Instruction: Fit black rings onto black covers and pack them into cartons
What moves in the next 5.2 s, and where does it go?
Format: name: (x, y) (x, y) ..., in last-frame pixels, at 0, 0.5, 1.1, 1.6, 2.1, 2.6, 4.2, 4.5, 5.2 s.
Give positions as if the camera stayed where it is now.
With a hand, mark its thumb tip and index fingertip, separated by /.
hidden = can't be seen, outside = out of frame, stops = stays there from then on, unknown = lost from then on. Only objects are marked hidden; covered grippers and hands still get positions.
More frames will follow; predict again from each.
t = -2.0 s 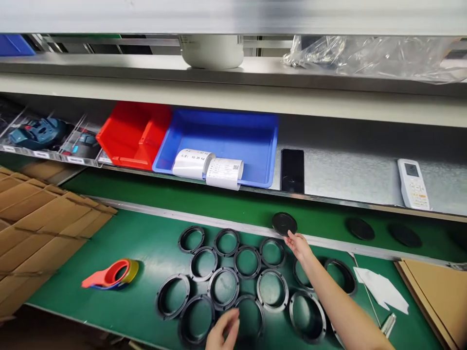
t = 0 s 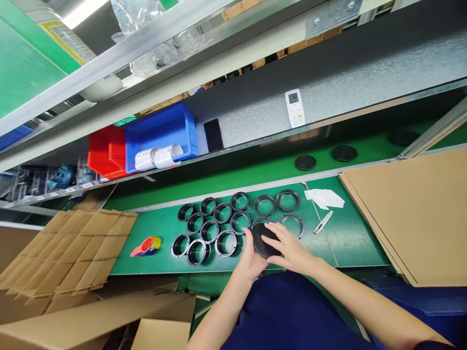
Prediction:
black round cover: (266, 239) (290, 226) (286, 224) (291, 223) stops
black round cover: (305, 162) (305, 162) (305, 162) (290, 161) (250, 207) (257, 218) (291, 192) stops
black round cover: (344, 153) (344, 153) (344, 153) (344, 153) (344, 153) (344, 153) (327, 155) (313, 158) (254, 213)
left hand: (248, 228)/(272, 228) (242, 235)/(255, 237) (230, 243)/(232, 243) (237, 224)/(239, 225) (232, 196)/(251, 195) (234, 205)/(255, 204) (243, 214)/(246, 218) (253, 209)/(252, 211) (239, 203)/(253, 203)
right hand: (268, 265)/(260, 236) (281, 234)/(286, 212) (277, 223)/(278, 208) (290, 158)/(291, 164) (261, 202)/(260, 202) (264, 205)/(255, 208) (323, 152)/(333, 154) (311, 149)/(315, 156) (260, 204)/(253, 202)

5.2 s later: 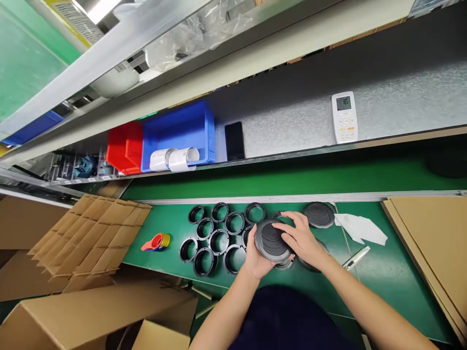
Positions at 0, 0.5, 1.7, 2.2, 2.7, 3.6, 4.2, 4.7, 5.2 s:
black round cover: (274, 239) (271, 256) (279, 219) (283, 219) (287, 220) stops
black round cover: (447, 162) (447, 162) (447, 162) (391, 165) (344, 167) (263, 271) (259, 282) (274, 256) (291, 261)
left hand: (257, 226)/(274, 228) (252, 240)/(275, 245) (270, 257)/(271, 254) unknown
right hand: (284, 234)/(274, 228) (293, 241)/(273, 241) (266, 217)/(269, 204) unknown

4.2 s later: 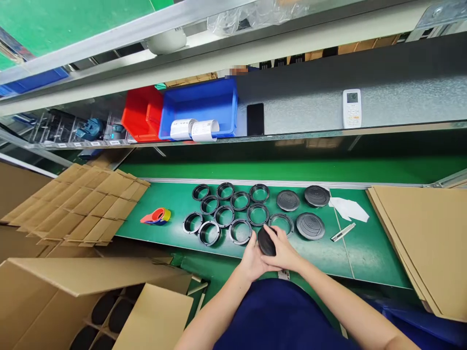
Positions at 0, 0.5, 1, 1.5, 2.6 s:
black round cover: (310, 226) (310, 226) (308, 224) (305, 223) (207, 287)
black round cover: (266, 241) (278, 225) (291, 231) (283, 242) hidden
left hand: (255, 231)/(272, 236) (244, 249)/(250, 252) (297, 250)/(293, 221) (283, 250)/(288, 236) (144, 324)/(161, 304)
right hand: (265, 256)/(266, 224) (269, 226)/(275, 209) unknown

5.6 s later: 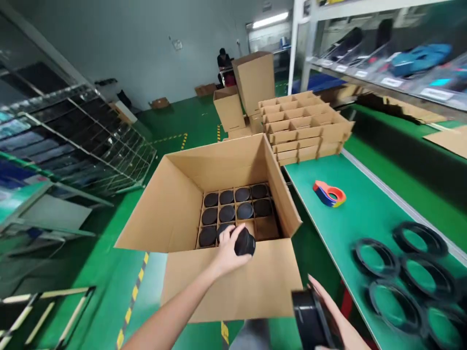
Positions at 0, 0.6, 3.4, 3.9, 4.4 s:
black round cover: (315, 319) (264, 226) hidden hidden hidden
black round cover: (244, 242) (248, 230) hidden hidden hidden
flat cardboard sheet: hidden hidden hidden outside (109, 246)
left hand: (247, 257)/(245, 226) (251, 247)/(256, 226) unknown
right hand: (316, 340)/(312, 281) (262, 240)/(263, 219) unknown

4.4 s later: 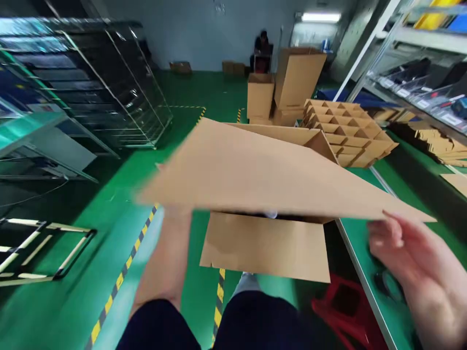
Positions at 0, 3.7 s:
cardboard divider grid: (343, 124) (238, 154)
left hand: (165, 166)/(189, 161) outside/(193, 24)
right hand: (372, 209)/(379, 207) (290, 196)/(280, 190)

